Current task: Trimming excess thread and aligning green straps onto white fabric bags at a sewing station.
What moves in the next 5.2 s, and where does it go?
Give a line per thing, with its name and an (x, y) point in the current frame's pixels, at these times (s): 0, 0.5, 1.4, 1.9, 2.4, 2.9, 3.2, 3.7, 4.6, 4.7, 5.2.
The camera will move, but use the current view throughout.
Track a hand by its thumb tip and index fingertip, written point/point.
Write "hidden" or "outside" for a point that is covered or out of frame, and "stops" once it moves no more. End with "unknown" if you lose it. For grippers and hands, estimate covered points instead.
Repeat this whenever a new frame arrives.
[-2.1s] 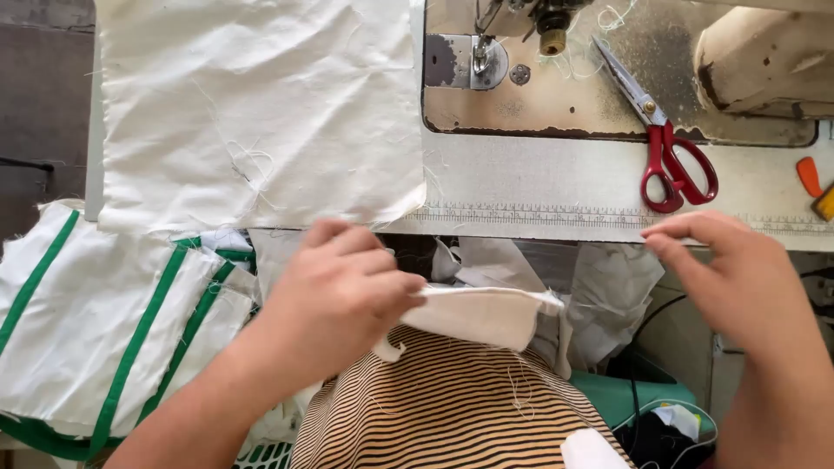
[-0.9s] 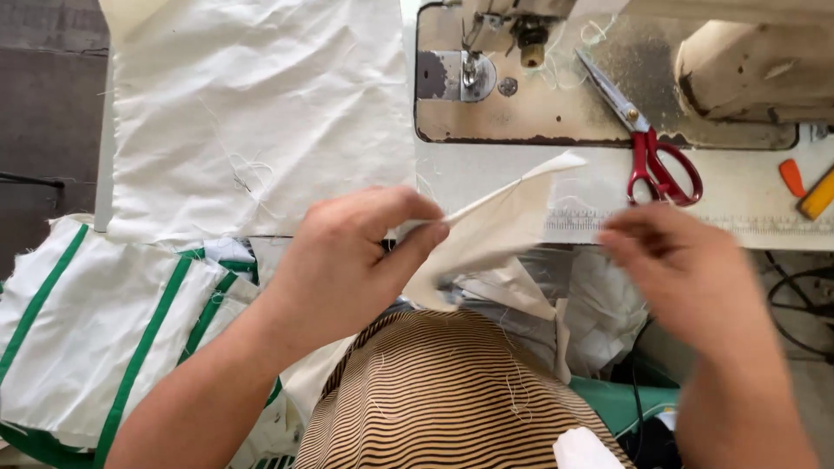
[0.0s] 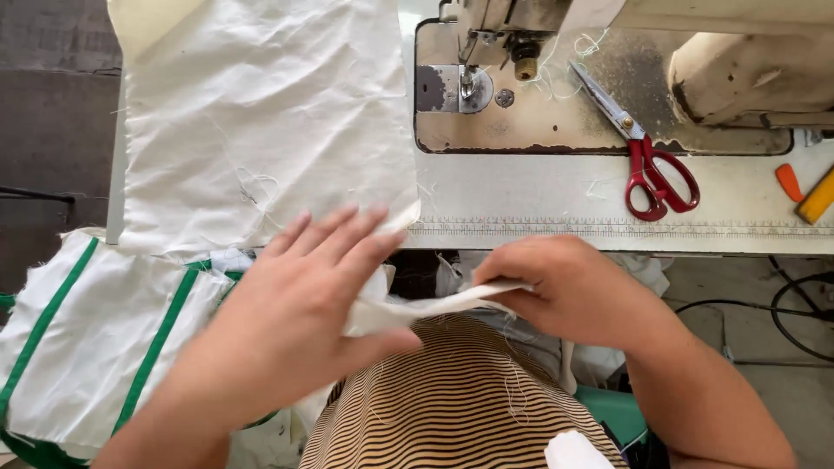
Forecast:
red-handled scissors: (636, 137) (636, 137) (643, 117) (635, 240) (618, 331) (594, 250) (676, 243) (646, 269) (681, 168) (645, 213) (703, 142)
small cream fabric pocket piece: (424, 307) (498, 195) (493, 198) (498, 182) (480, 161) (477, 160) (473, 170) (499, 172) (484, 202) stops
left hand: (419, 345)/(403, 235) (455, 131)/(432, 174) (520, 182)/(486, 125) (553, 215)/(528, 126) (550, 210)/(538, 117) (549, 217)/(537, 119) (541, 167)/(508, 105) (459, 145)/(425, 55) (520, 257)/(534, 198) (519, 256)/(540, 189) (525, 256)/(539, 190)
right hand: (488, 295)/(480, 291) (589, 141)/(599, 142) (652, 174)/(667, 144) (622, 294)/(617, 305) (611, 378)/(619, 401) (578, 299)/(593, 325) (657, 275)/(640, 317) (645, 317)/(618, 351) (663, 215)/(712, 233) (657, 260)/(683, 271) (668, 181)/(713, 209)

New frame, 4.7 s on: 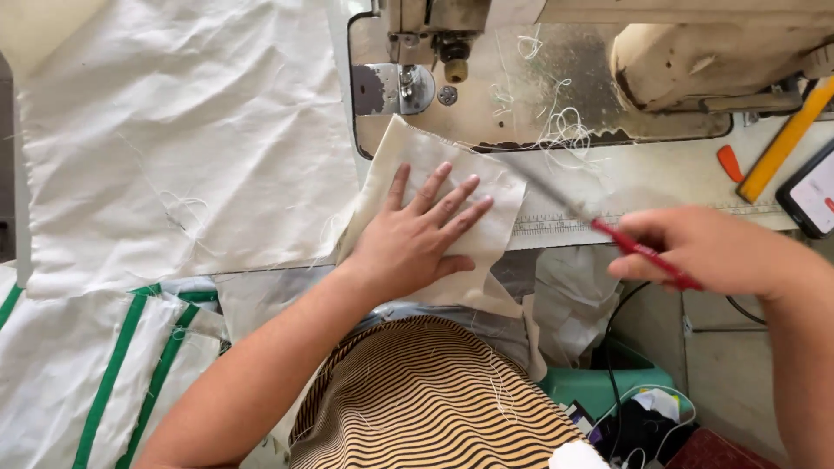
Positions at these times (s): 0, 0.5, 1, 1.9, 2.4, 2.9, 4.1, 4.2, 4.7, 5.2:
red-handled scissors: (593, 221) (646, 143) (572, 232) (614, 95) stops
small cream fabric pocket piece: (437, 211) (434, 211) (418, 222) (378, 219) (450, 197) (416, 198) (380, 206) (379, 201) (382, 196) (319, 277)
left hand: (476, 267)/(492, 199) (484, 266)/(492, 200) (454, 281)/(483, 231) (395, 208)/(362, 233) (317, 423)/(284, 197) (323, 257)/(315, 232) (316, 172)/(325, 186) (314, 170)/(326, 179) (319, 158)/(327, 155) (248, 208)/(265, 207)
right hand: (609, 265)/(635, 274) (617, 183)/(662, 207) (600, 263)/(616, 273) (420, 249)/(452, 204) (448, 156)/(431, 130) (468, 140)/(487, 115) (452, 163)/(459, 161) (450, 160)/(455, 160) (453, 168)/(469, 156) (401, 295)/(397, 281)

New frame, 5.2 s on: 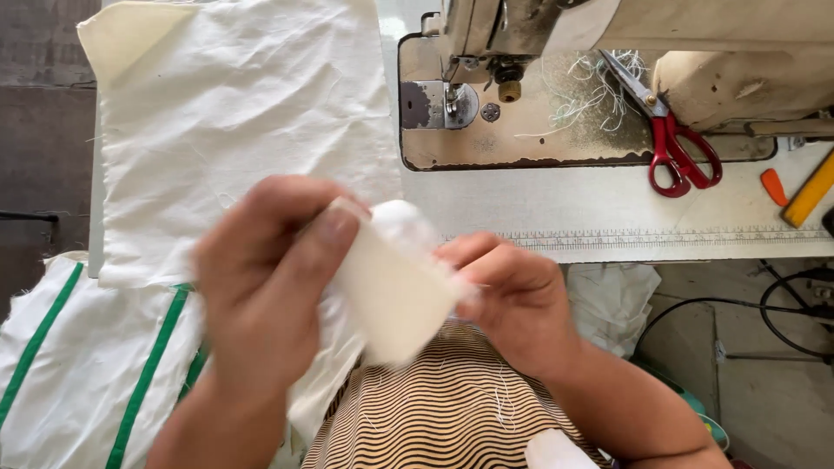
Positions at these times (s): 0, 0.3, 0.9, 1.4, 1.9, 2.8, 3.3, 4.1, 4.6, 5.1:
red-handled scissors: (661, 119) (661, 122) (662, 276) (570, 326) (574, 323) (656, 142) stops
small cream fabric pocket piece: (394, 284) (362, 313) (422, 311) (436, 321) (431, 319) (328, 226) (321, 223) (322, 181) (330, 175) (329, 173)
large white fabric panel: (245, 137) (245, 137) (245, 137) (245, 137) (245, 137) (245, 137) (245, 137) (250, 185) (257, 179) (254, 177)
left hand: (342, 219)/(352, 218) (406, 246)/(406, 247) (473, 250)/(475, 253) (483, 264)/(487, 267) (473, 264)/(471, 272) (371, 250)/(377, 228) (358, 188)/(346, 181) (372, 120)/(367, 108) (371, 92)/(372, 96) (374, 90)/(372, 94)
right hand: (463, 305)/(459, 291) (657, 175)/(685, 149) (668, 311)/(665, 344) (550, 398)/(614, 376) (552, 399)/(618, 370) (557, 166)/(573, 131) (446, 186)/(449, 132) (381, 213)/(385, 210) (404, 191)/(404, 189) (397, 195)/(398, 190)

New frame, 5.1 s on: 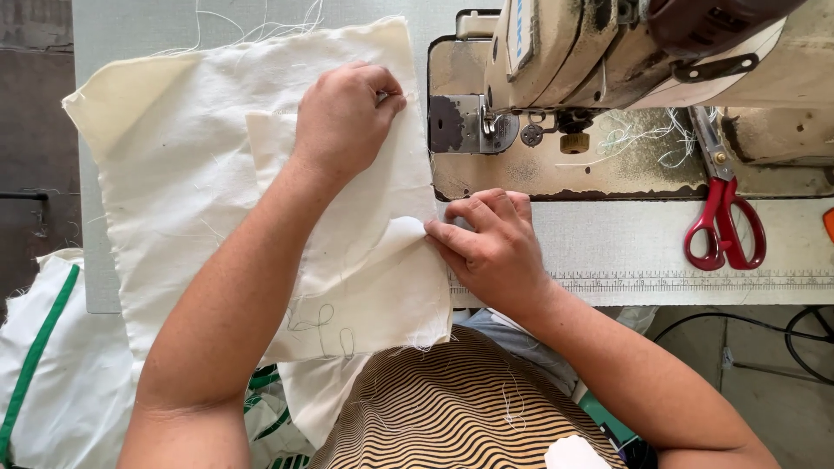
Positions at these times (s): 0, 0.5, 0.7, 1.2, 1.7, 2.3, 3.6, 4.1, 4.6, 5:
small cream fabric pocket piece: (349, 198) (363, 219) (379, 229) (391, 235) (406, 231) (409, 223) stops
large white fabric panel: (263, 198) (286, 216) (304, 199) (312, 203) (323, 200) (325, 195) (315, 183) (320, 186) stops
left hand: (399, 98)/(396, 102) (422, 159)/(426, 137) (442, 178)/(451, 148) (459, 186)/(463, 154) (470, 180)/(471, 148) (479, 126)/(474, 101) (484, 278)/(476, 211) (470, 256)/(474, 213) (470, 246)/(475, 204) (481, 257)/(477, 205)
right hand: (427, 231)/(428, 225) (433, 284)/(443, 247) (446, 298)/(457, 262) (458, 261)/(472, 207) (471, 252)/(482, 198) (473, 246)/(485, 191) (505, 149)/(503, 106) (484, 287)/(489, 253) (488, 314)/(495, 310) (488, 319)/(485, 303)

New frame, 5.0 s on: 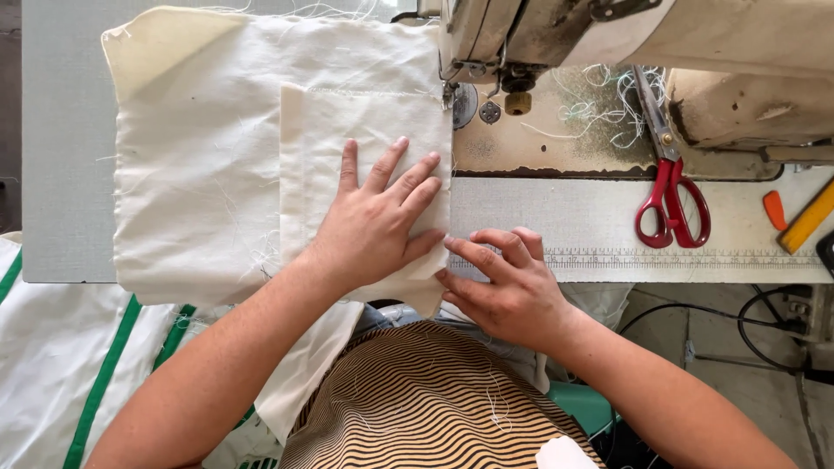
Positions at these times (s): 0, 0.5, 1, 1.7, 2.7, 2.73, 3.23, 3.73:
small cream fabric pocket piece: (365, 189) (361, 158) (360, 110) (363, 102) (362, 104) (362, 104) (361, 100) (365, 95)
large white fabric panel: (280, 159) (279, 143) (276, 103) (279, 102) (275, 104) (274, 104) (274, 102) (277, 91)
left hand: (440, 232)/(436, 179) (441, 206)/(436, 151) (440, 160)/(435, 103) (442, 189)/(433, 150) (328, 230)/(267, 161) (347, 272)/(296, 198) (396, 165)/(404, 156) (427, 212)/(426, 192)
right hand: (443, 290)/(440, 274) (439, 273)/(444, 247) (436, 232)/(442, 197) (426, 268)/(446, 226) (432, 253)/(436, 202) stops

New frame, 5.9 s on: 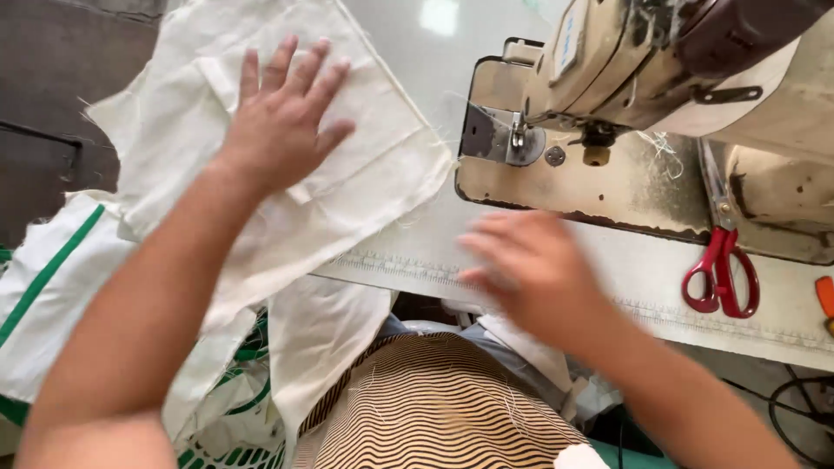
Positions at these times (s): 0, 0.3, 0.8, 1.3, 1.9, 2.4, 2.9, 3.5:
red-handled scissors: (723, 228) (723, 228) (719, 239) (503, 373) (439, 267) (463, 289) (397, 248) (459, 252)
small cream fabric pocket piece: (319, 124) (292, 140) (290, 158) (288, 191) (281, 223) (246, 191) (258, 188) (283, 155)
large white fabric panel: (267, 143) (274, 196) (279, 196) (280, 196) (267, 219) (229, 185) (239, 185) (237, 156)
left hand: (355, 124)/(343, 68) (373, 168)/(323, 109) (456, 153)/(459, 86) (401, 185)/(379, 113) (400, 224)/(376, 149) (349, 195)/(325, 124) (353, 190)/(327, 124) (351, 181)/(307, 106)
right hand: (472, 276)/(469, 236) (521, 235)/(548, 174) (692, 294)/(726, 278) (506, 404)/(513, 430) (442, 298)/(441, 332) (461, 338)/(475, 360) (403, 288)/(409, 316) (471, 298)/(492, 314)

